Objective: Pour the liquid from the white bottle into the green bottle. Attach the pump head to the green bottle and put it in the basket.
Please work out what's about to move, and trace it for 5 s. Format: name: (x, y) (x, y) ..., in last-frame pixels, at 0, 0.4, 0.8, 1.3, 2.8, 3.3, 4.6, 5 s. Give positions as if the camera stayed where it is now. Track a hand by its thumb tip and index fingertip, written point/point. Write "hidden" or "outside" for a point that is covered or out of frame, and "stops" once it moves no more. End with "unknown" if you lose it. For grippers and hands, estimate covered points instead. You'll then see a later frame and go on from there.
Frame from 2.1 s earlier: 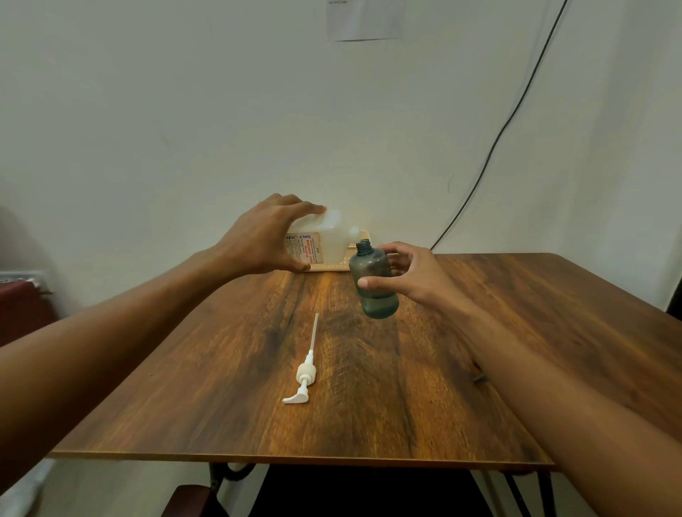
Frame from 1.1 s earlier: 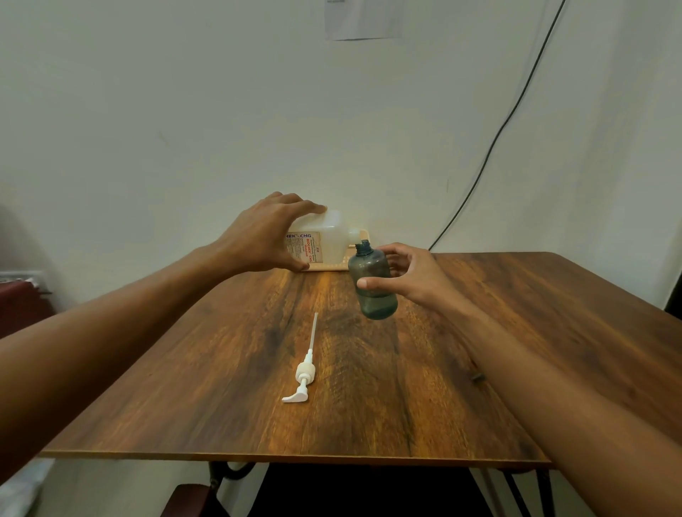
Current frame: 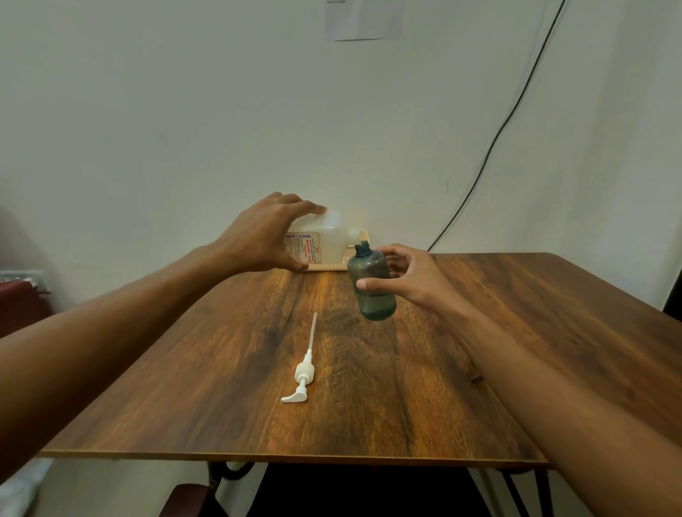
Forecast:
white labelled plastic bottle: (314, 239) (315, 239) (315, 239) (315, 240) (273, 301) (261, 319) stops
green pump head with yellow tube: (476, 377) (476, 377) (476, 377) (476, 377) (476, 377) (476, 377) (479, 358) (467, 322)
left hand: (312, 261)/(321, 203) (313, 261)/(322, 203) (312, 262)/(322, 204) (312, 261)/(322, 203) (292, 306)/(266, 273) (282, 327)/(251, 290) (379, 282)/(353, 245) (383, 289)/(356, 249)
right hand: (361, 281)/(371, 251) (361, 282)/(371, 252) (361, 282)/(371, 252) (361, 283)/(370, 254) (368, 290)/(380, 262) (375, 283)/(387, 255) (483, 344)/(455, 343) (468, 332)/(448, 317)

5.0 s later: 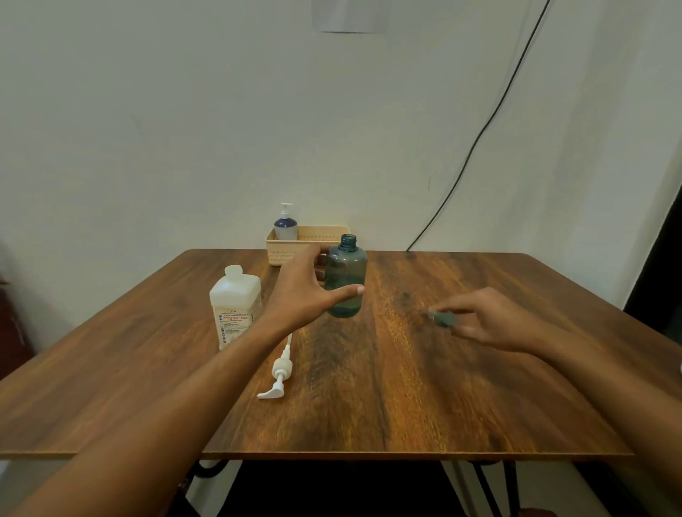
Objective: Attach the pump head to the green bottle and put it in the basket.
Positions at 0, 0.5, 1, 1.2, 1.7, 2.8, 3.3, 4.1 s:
green translucent bottle: (345, 278) (346, 281) (349, 282) (351, 281) (352, 281) (358, 278) (358, 282) (365, 278)
green pump head with yellow tube: (444, 319) (422, 149) (384, 184) (364, 211) (357, 230) (358, 228) (360, 229) (371, 225)
left hand: (363, 285)/(337, 245) (362, 288)/(337, 248) (363, 290)/(339, 248) (367, 290)/(342, 248) (368, 288)/(343, 246) (375, 282)/(347, 240) (377, 285)/(349, 240) (382, 280)/(358, 231)
right hand: (445, 329)/(426, 314) (420, 156)/(417, 145) (386, 191)/(383, 179) (367, 219)/(365, 202) (358, 237)/(354, 225) (356, 234)/(354, 230) (358, 235)/(351, 224) (370, 232)/(354, 225)

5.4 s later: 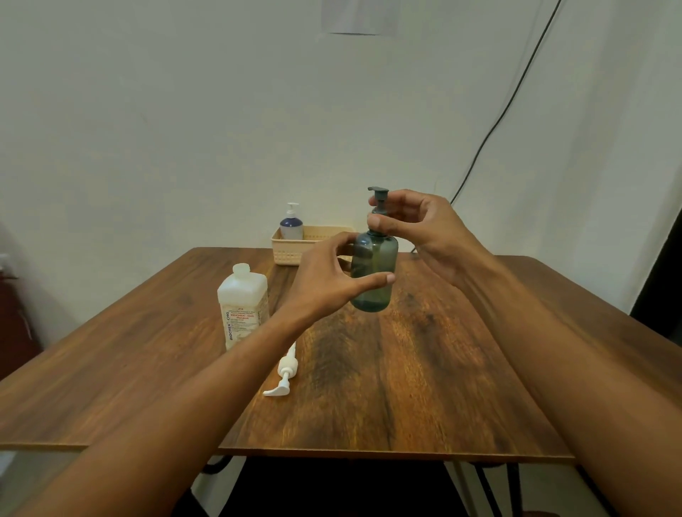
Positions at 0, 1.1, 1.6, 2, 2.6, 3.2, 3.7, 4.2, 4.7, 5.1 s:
green translucent bottle: (373, 271) (380, 271) (382, 269) (381, 267) (378, 264) (365, 224) (351, 192) (345, 207) (342, 233) (342, 236)
green pump head with yellow tube: (379, 215) (392, 216) (394, 213) (390, 215) (384, 213) (373, 178) (354, 160) (347, 185) (342, 213) (343, 216)
left hand: (391, 269)/(364, 233) (399, 271)/(369, 229) (401, 270)/(373, 227) (401, 267)/(372, 226) (399, 264)/(364, 225) (385, 225)/(355, 195) (363, 194)/(347, 177) (350, 212)/(342, 196) (344, 235)/(339, 225) (345, 238)/(340, 225)
right hand: (375, 220)/(374, 202) (368, 223)/(392, 217) (379, 224)/(394, 220) (391, 221)/(378, 210) (371, 220)/(384, 208) (367, 181)/(376, 176) (352, 164)/(357, 157) (344, 189)/(350, 185) (341, 216)/(346, 211) (341, 219)/(346, 216)

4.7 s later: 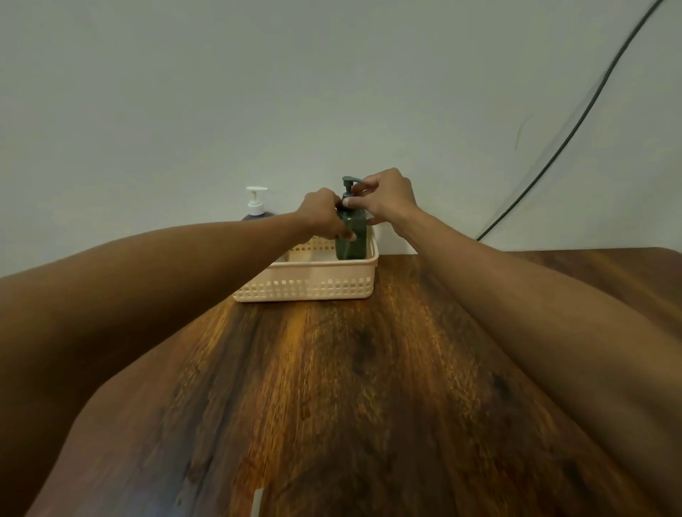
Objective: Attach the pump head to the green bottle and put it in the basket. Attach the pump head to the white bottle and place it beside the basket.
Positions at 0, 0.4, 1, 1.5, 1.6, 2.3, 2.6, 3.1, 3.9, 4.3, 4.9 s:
green translucent bottle: (351, 235) (351, 240) (347, 252) stops
white pump head with tube: (257, 504) (257, 504) (257, 504) (257, 504) (257, 504) (257, 504) (257, 504) outside outside outside outside
green pump head with yellow tube: (348, 196) (351, 203) (348, 220) stops
left hand: (354, 237)/(344, 218) (356, 243)/(345, 217) (342, 203)/(322, 170) (232, 223)/(226, 143) (185, 264)/(197, 144) unknown
right hand: (345, 203)/(355, 192) (346, 208)/(356, 199) (372, 177)/(390, 161) (372, 161)/(389, 123) (375, 174)/(390, 126) (424, 415)/(409, 260) outside outside unknown

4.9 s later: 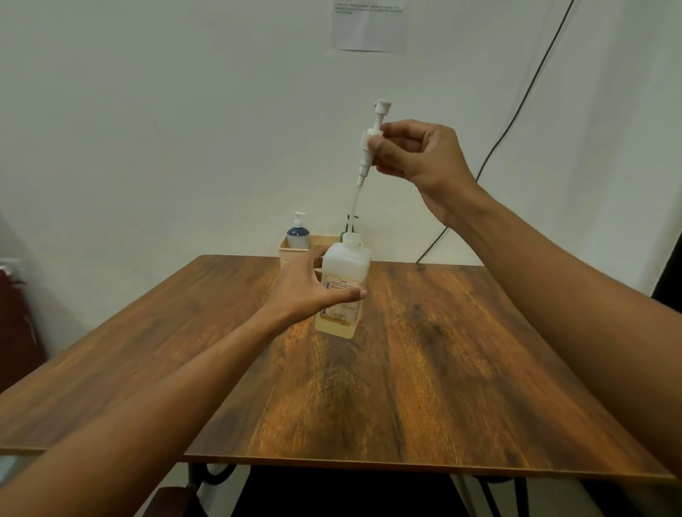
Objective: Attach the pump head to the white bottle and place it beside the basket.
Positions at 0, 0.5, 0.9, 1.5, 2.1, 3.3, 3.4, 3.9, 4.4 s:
white labelled plastic bottle: (343, 287) (343, 286) (344, 288) (351, 290) (356, 290) (364, 302) (364, 301) (361, 293) (361, 292)
white pump head with tube: (371, 142) (351, 213) (351, 231) (359, 233) (365, 232) (376, 240) (377, 241) (370, 233) (372, 230)
left hand: (365, 286)/(340, 246) (364, 283)/(341, 247) (365, 284)/(343, 252) (371, 287)/(350, 253) (377, 287)/(356, 253) (384, 297)/(371, 269) (384, 298)/(371, 271) (380, 288)/(365, 267) (382, 287)/(365, 265)
right hand: (373, 145)/(376, 140) (347, 213)/(350, 207) (350, 238)/(346, 225) (356, 232)/(347, 230) (362, 234)/(350, 228) (372, 242)/(361, 234) (374, 245)/(360, 241) (361, 240)/(362, 227) (358, 242)/(371, 223)

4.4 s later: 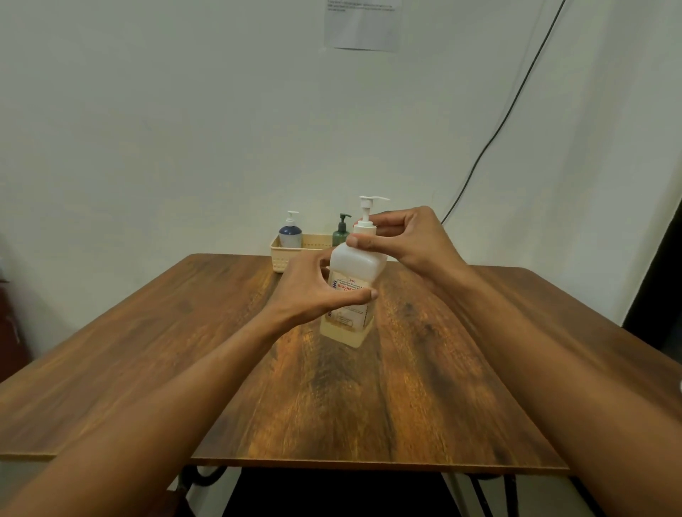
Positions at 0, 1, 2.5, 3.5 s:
white labelled plastic bottle: (353, 291) (347, 276) (404, 243) (411, 246)
white pump head with tube: (364, 229) (354, 222) (405, 212) (415, 221)
left hand: (374, 286)/(357, 264) (369, 270)/(353, 253) (398, 237)/(400, 228) (411, 246)/(412, 238)
right hand: (350, 241)/(363, 222) (347, 238)/(354, 216) (406, 234)/(410, 215) (416, 243)/(420, 227)

